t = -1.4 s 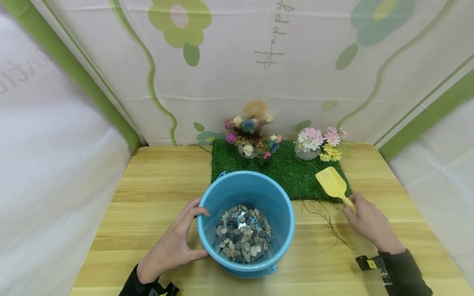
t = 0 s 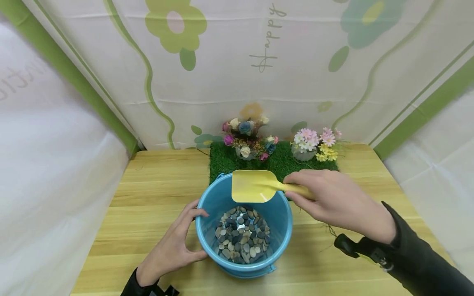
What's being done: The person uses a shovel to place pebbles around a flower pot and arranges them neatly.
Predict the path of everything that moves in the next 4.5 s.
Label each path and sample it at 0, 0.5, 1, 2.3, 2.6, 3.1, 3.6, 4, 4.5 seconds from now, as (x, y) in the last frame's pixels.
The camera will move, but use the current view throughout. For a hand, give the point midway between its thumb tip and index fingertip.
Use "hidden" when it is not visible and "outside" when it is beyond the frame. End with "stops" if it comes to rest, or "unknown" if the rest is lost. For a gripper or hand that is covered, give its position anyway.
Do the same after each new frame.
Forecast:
yellow plastic shovel: (264, 186) (252, 192) (244, 200) (240, 210) (238, 217) (237, 219) (237, 221) (237, 221) (235, 224)
right hand: (286, 192) (273, 197) (264, 202) (254, 209) (251, 215) (248, 217) (248, 218) stops

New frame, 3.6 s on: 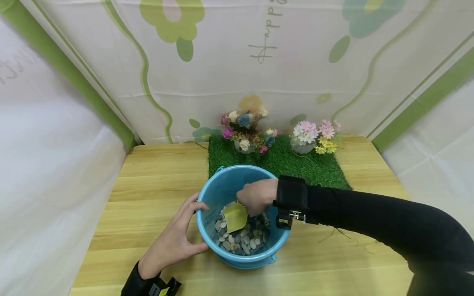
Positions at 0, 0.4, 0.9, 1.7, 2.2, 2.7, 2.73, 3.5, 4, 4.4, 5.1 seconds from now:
right hand: (248, 212) (249, 214) (249, 215) (250, 220) (250, 222) (250, 218) stops

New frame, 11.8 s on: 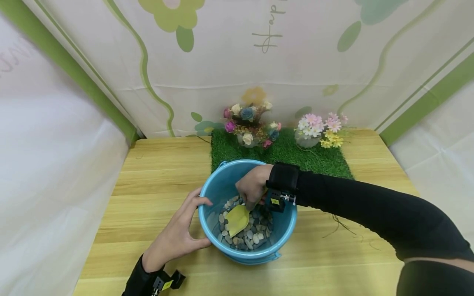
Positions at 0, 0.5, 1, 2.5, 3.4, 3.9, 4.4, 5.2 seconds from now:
yellow plastic shovel: (241, 216) (237, 218) (238, 218) (243, 217) (240, 216) (240, 215) (258, 196) (338, 165)
small beige pebble: hidden (223, 231) (223, 230) (223, 232) (219, 232) (219, 231) (233, 209) (314, 159)
right hand: (254, 209) (253, 208) (253, 210) (260, 210) (254, 208) (253, 207) (277, 192) (357, 171)

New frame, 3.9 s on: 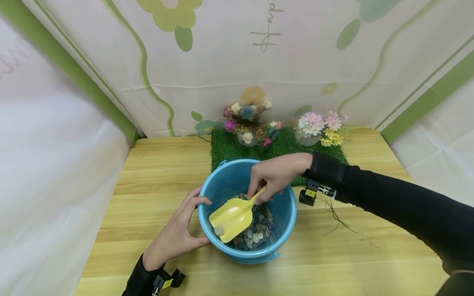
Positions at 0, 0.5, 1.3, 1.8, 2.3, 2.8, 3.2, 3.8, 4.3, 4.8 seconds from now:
yellow plastic shovel: (239, 214) (257, 195) (337, 163) (348, 165) (346, 163) (347, 164) (347, 164) (353, 165) (344, 163) (311, 163)
small beige pebble: (218, 230) (231, 208) (315, 157) (328, 158) stops
right hand: (252, 206) (276, 191) (357, 169) (366, 171) (362, 171) (361, 173) (360, 173) (367, 174) (366, 171) (338, 171)

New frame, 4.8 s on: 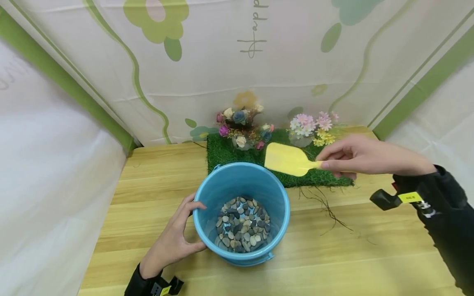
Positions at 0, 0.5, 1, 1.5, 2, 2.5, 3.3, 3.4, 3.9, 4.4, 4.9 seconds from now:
yellow plastic shovel: (299, 163) (260, 180) (241, 194) (239, 206) (237, 212) (233, 213) (234, 219) stops
right hand: (325, 170) (276, 184) (258, 193) (250, 201) (242, 205) (241, 209) (246, 213) stops

